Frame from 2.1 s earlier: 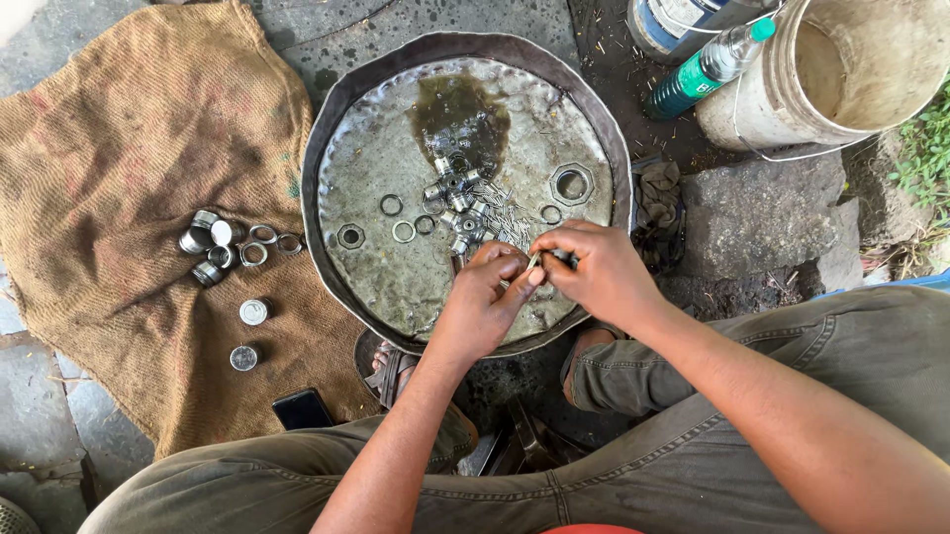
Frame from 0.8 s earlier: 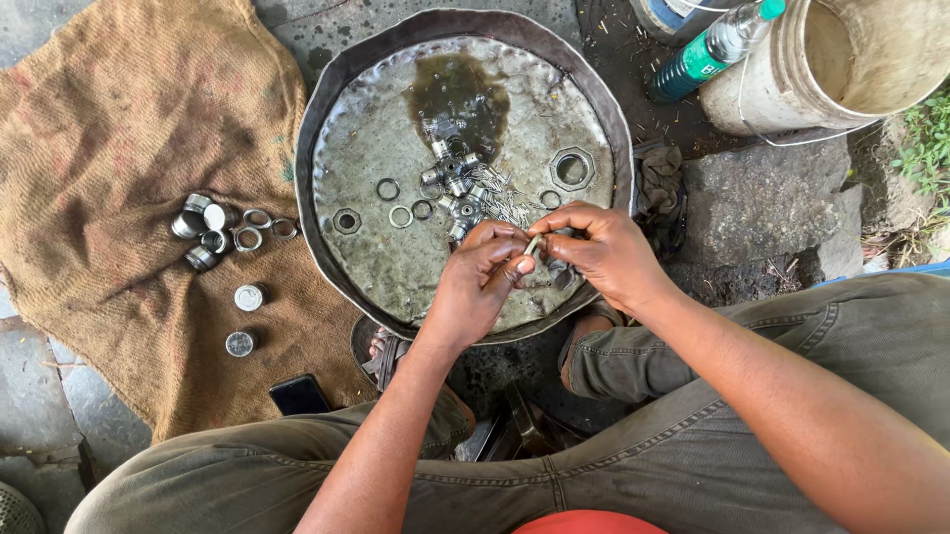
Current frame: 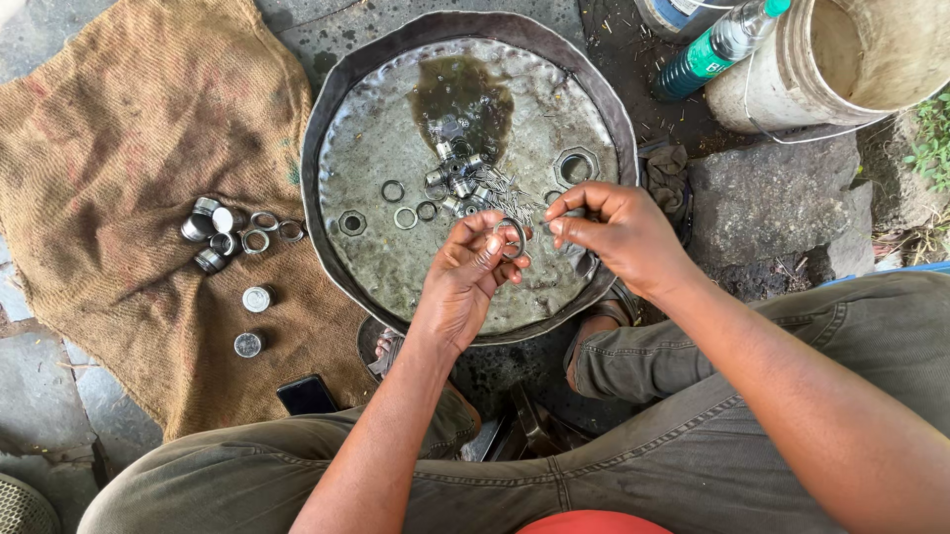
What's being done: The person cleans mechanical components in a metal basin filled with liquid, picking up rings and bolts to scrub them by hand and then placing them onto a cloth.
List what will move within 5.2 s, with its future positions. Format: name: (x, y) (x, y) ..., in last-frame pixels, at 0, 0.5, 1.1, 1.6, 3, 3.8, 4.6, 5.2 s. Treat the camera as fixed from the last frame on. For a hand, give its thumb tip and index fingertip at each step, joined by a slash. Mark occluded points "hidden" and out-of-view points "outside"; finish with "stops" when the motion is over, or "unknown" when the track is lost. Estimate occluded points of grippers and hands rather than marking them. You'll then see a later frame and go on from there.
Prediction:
silver metal ring: (509, 237) (513, 245) (515, 245) (516, 248) (508, 263) (508, 255) (525, 277) (522, 277)
small grey scrubbing rag: (580, 252) (561, 257) (550, 257) (557, 261) hidden (576, 242) (562, 257) (560, 256)
left hand: (494, 238)/(503, 223) (517, 255)/(523, 225) (517, 253)/(527, 231) (522, 256)/(527, 232) (504, 235)/(515, 260) (488, 223)/(513, 254) (506, 239)/(526, 276) (508, 236)/(526, 275)
right hand: (556, 226)/(548, 218) (530, 269)/(524, 254) (533, 270)/(525, 252) (530, 269)/(522, 257) (535, 274)/(524, 260) (543, 250)/(535, 239) (530, 262)/(534, 247) (532, 267)/(539, 255)

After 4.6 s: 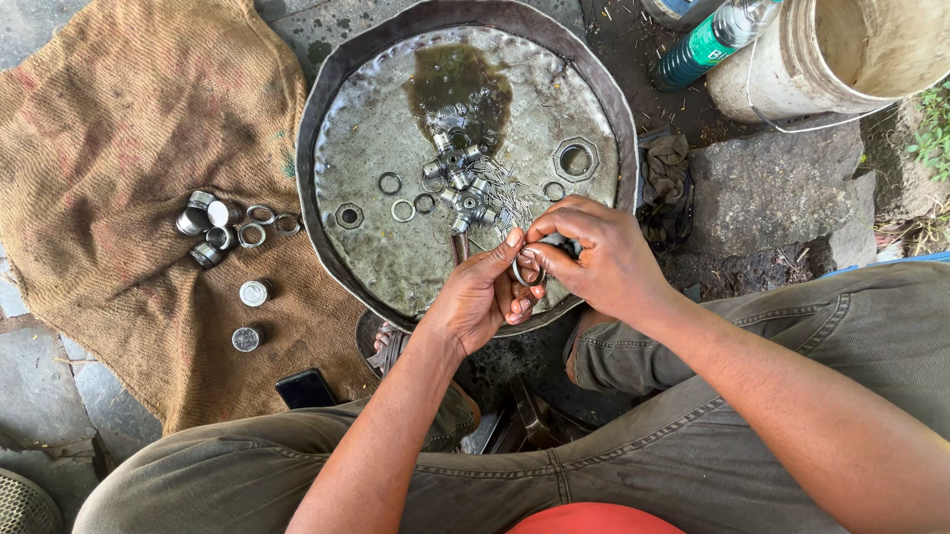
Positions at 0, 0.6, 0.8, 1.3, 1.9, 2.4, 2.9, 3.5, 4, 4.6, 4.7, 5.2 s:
silver metal ring: (527, 268) (523, 268) (523, 268) (531, 273) (530, 275) (527, 274) (534, 255) (533, 244) stops
small grey scrubbing rag: (564, 248) (562, 247) (561, 247) (560, 246) (565, 247) (562, 245) hidden hidden (561, 258) (564, 261) (564, 263) (564, 271)
left hand: (508, 230)/(528, 268) (509, 227)/(527, 267) (507, 227)/(529, 269) (522, 241)/(541, 273) (528, 250)/(543, 279) (526, 248)/(542, 269) (533, 251)/(520, 254) (533, 252)/(522, 244) (531, 250)/(531, 252) stops
right hand: (531, 254)/(536, 238) (534, 259)/(541, 247) (535, 264)/(538, 254) (543, 254)/(540, 243) (546, 260)/(548, 246) (547, 256)/(544, 242) (548, 243)/(547, 231) (544, 238)/(552, 230) (541, 245)/(541, 241) (534, 250)/(541, 249) (541, 246)/(547, 239) (542, 247)/(541, 245)

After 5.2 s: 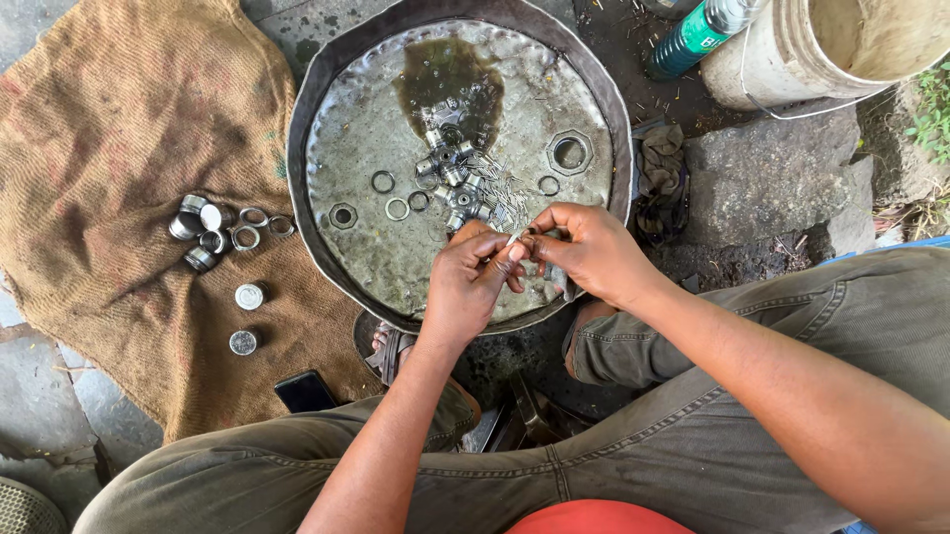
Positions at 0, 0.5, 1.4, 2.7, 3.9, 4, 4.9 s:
small grey scrubbing rag: (554, 267) (552, 268) hidden (549, 229) (547, 237) (545, 251) (547, 238)
right hand: (530, 243)/(530, 241) (524, 242)/(525, 236) (528, 249)/(508, 228) (539, 235)/(533, 223) (536, 232)/(531, 220) (536, 236)/(530, 224) (537, 240)/(532, 229)

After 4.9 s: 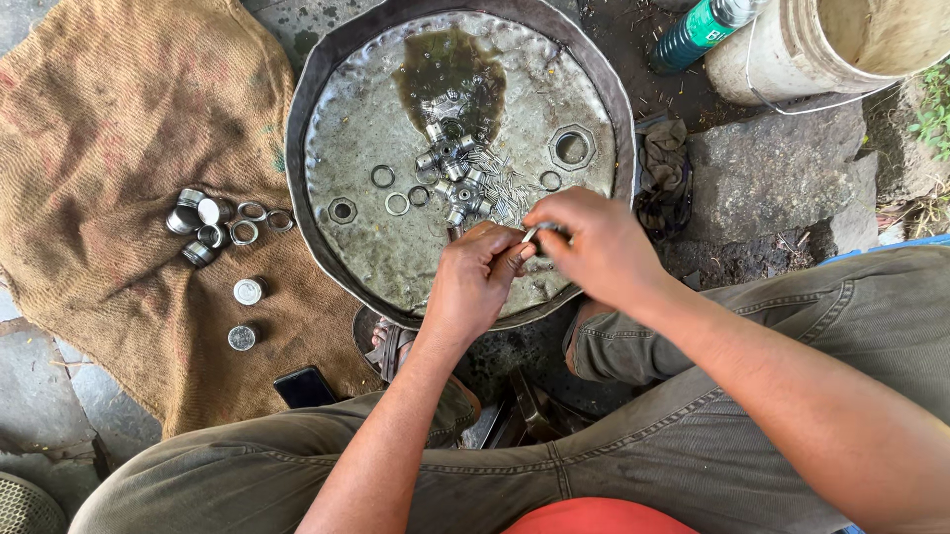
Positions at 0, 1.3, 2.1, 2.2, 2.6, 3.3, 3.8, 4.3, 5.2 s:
silver metal ring: (530, 234) (504, 213) (495, 222) (487, 220) (496, 220) (521, 246) (525, 254) (522, 265) (533, 259)
small grey scrubbing rag: (551, 233) (580, 204) (534, 237) (521, 238) (528, 237) (543, 240) (553, 236) (550, 238) (552, 261)
left hand: (533, 247)/(526, 240) (484, 218)/(506, 228) (510, 232)/(502, 240) (505, 230)/(497, 237) (510, 232)/(504, 239) (495, 219)/(515, 256) (506, 222)/(519, 264) (513, 224)/(517, 269) (530, 244)/(527, 271)
right hand: (541, 235)/(536, 223) (558, 210)/(546, 195) (542, 229)/(535, 206) (534, 243)/(527, 214) (530, 249)/(530, 228) (535, 232)/(528, 219) (535, 239)/(535, 228) (533, 246)/(525, 232) (531, 243)/(521, 229)

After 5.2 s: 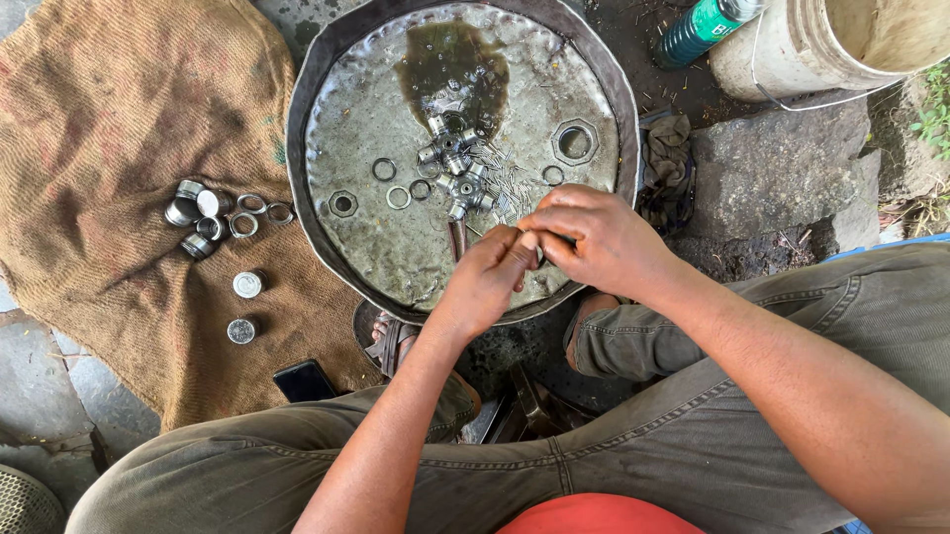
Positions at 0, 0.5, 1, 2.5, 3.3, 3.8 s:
silver metal ring: (537, 255) (525, 233) (528, 232) (515, 226) (592, 181) (397, 199)
small grey scrubbing rag: (557, 258) (558, 270) (555, 261) (577, 232) (561, 242) hidden
left hand: (534, 241)/(530, 268) (532, 236)/(535, 257) (533, 239)/(525, 256) (487, 214)/(514, 232) (570, 260)/(559, 218) (542, 237)/(537, 222)
right hand: (535, 240)/(525, 226) (541, 235)/(532, 232) (542, 234)/(536, 223) (559, 209)/(551, 196) (552, 230)/(561, 223) (337, 259)/(354, 236)

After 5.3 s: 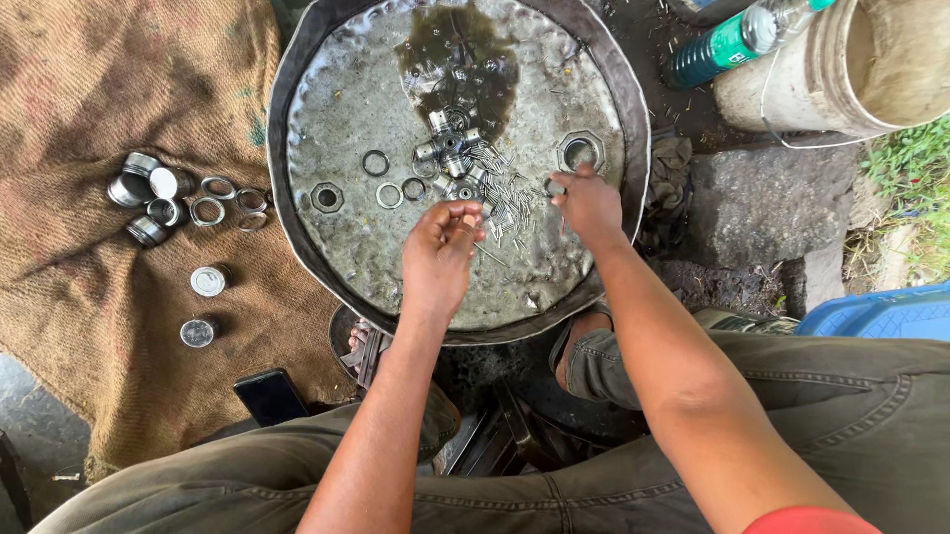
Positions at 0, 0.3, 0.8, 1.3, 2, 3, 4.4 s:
small grey scrubbing rag: (484, 209) (478, 210) (501, 200) (469, 67) (522, 152) (575, 241) (554, 243)
thin dark ring: (554, 187) (548, 193) (465, 227) (477, 222) (474, 228) (541, 251) (536, 244)
left hand: (470, 218)/(477, 209) (469, 222)/(467, 212) (466, 225)/(467, 237) (479, 229)/(468, 238) (469, 235)/(464, 235) (530, 256)/(540, 248) (520, 254)/(523, 250)
right hand: (557, 201)/(557, 176) (539, 197)/(547, 185) (482, 171)/(476, 165) (481, 97)/(461, 65) (519, 155)/(513, 136) (562, 254)/(561, 219) (543, 256)/(534, 227)

